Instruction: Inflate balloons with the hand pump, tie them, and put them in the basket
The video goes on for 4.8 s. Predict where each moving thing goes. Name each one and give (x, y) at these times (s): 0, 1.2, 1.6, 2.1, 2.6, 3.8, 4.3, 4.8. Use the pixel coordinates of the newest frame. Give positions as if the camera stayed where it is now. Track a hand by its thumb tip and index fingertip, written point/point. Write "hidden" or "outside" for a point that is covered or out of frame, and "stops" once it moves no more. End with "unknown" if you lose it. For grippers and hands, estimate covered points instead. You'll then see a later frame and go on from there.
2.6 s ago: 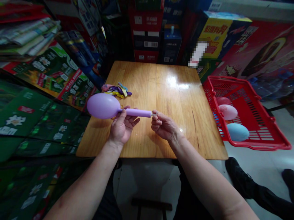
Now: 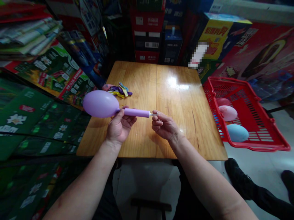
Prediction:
purple balloon: (101, 104) (100, 101) (95, 102) (87, 102) (91, 96) (93, 98) (97, 99) (101, 98)
purple hand pump: (136, 113) (137, 110) (136, 110) (128, 107) (130, 107) (133, 108) (136, 111) (135, 112)

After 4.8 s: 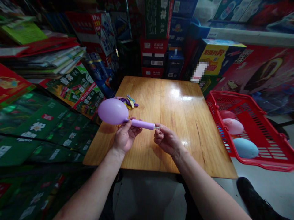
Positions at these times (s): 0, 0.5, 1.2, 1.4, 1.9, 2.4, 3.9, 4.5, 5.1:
purple balloon: (113, 111) (100, 111) (88, 113) (88, 112) (101, 126) (100, 217) outside outside (73, 214)
left hand: (132, 121)/(135, 118) (123, 118)/(126, 117) (113, 120)/(115, 119) (113, 122)/(116, 120) (121, 139)/(127, 137) outside/(133, 200) outside outside (80, 183)/(88, 178)
right hand: (159, 126)/(157, 125) (156, 125)/(157, 130) (147, 128)/(149, 125) (146, 129)/(149, 125) (145, 138)/(148, 132) outside outside (92, 199)/(93, 209) (129, 125)/(129, 125)

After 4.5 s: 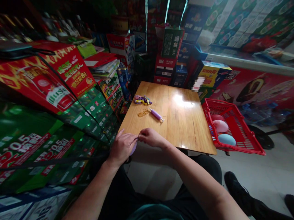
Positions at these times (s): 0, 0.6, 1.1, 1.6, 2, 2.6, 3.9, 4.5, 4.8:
purple balloon: (132, 147) (132, 141) (135, 141) (137, 142) (138, 144) (139, 144) (160, 155) (166, 151) (164, 150)
left hand: (139, 141)/(141, 139) (134, 130)/(136, 130) (137, 129)/(138, 130) (138, 130)/(139, 131) (139, 131)/(140, 132) (139, 131)/(140, 132) (166, 135)/(163, 132) (170, 135)/(168, 131) (165, 131)/(160, 125)
right hand: (139, 137)/(140, 141) (149, 113)/(147, 114) (150, 113)/(148, 112) (150, 113)/(148, 112) (149, 113)/(148, 113) (148, 114)/(147, 113) (170, 132)/(171, 136) (170, 137)/(173, 139) (170, 138)/(173, 139)

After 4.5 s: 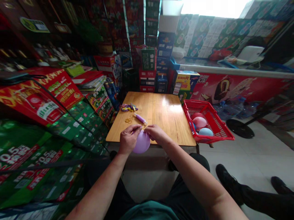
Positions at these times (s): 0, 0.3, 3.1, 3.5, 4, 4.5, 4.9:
purple balloon: (141, 142) (139, 142) hidden (141, 145) (135, 148) (137, 147) (137, 146)
yellow rubber band: (143, 127) (140, 127) hidden (142, 131) (138, 133) stops
left hand: (142, 128)/(141, 126) (138, 126)/(136, 123) unknown
right hand: (145, 132)/(147, 133) (143, 131)/(146, 132) (183, 103)/(186, 102) (144, 133)/(142, 131) (139, 133)/(137, 133) (142, 129)/(141, 129) (139, 130)/(139, 130)

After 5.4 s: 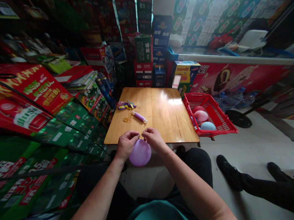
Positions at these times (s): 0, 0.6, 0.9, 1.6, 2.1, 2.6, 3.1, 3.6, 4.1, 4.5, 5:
purple balloon: (140, 153) (138, 150) (139, 151) (139, 152) (137, 154) (137, 152) (136, 150) (138, 147) (138, 149) (137, 150) (131, 154)
left hand: (140, 135)/(139, 134) (136, 133)/(134, 131) (135, 133)/(133, 132) (144, 137)/(143, 136) (143, 138)/(141, 136) (142, 136)/(141, 135) (139, 133)/(136, 131) (142, 134)/(141, 131) (140, 133)/(140, 134) (138, 133)/(139, 135) (140, 140)/(139, 139)
right hand: (142, 136)/(143, 137) (139, 139)/(140, 142) (140, 142)/(139, 146) (144, 135)/(146, 136) (142, 136)/(143, 137) (146, 134)/(148, 137) (140, 138)/(143, 141) (142, 134)/(141, 137) (141, 136)/(141, 138) (142, 137)/(144, 139) (140, 139)/(142, 139)

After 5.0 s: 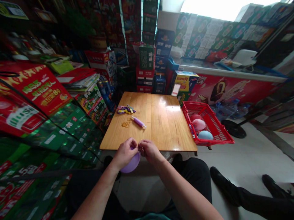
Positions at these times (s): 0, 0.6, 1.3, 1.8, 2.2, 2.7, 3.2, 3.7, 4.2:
purple balloon: (130, 162) (132, 161) (135, 162) (135, 163) (135, 162) (133, 167) (134, 168) (133, 166) (137, 167)

